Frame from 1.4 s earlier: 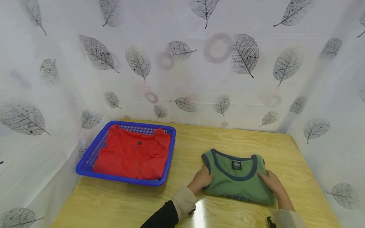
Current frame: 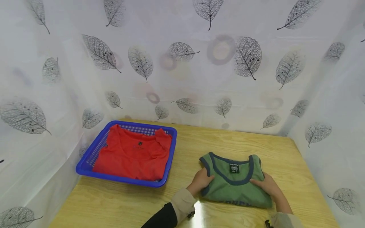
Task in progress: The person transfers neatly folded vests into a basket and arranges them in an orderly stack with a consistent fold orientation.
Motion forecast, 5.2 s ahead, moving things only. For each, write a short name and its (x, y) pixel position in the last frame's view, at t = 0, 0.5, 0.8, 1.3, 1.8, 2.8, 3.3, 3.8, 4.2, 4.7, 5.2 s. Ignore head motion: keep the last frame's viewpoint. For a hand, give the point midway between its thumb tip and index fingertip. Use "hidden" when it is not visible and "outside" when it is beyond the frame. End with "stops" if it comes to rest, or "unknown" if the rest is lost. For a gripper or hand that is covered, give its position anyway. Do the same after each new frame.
folded green vest with navy trim: (235, 182) (235, 175) (231, 168) (201, 155) (168, 151) (137, 152) (134, 153) (135, 154) (135, 150) (135, 151) hidden
left hand: (211, 174) (211, 165) (205, 158) (174, 145) (141, 138) (111, 137) stops
right hand: (255, 175) (256, 169) (254, 162) (226, 148) (192, 144) (162, 145) (159, 147) (159, 148) (158, 144) (160, 143) unknown

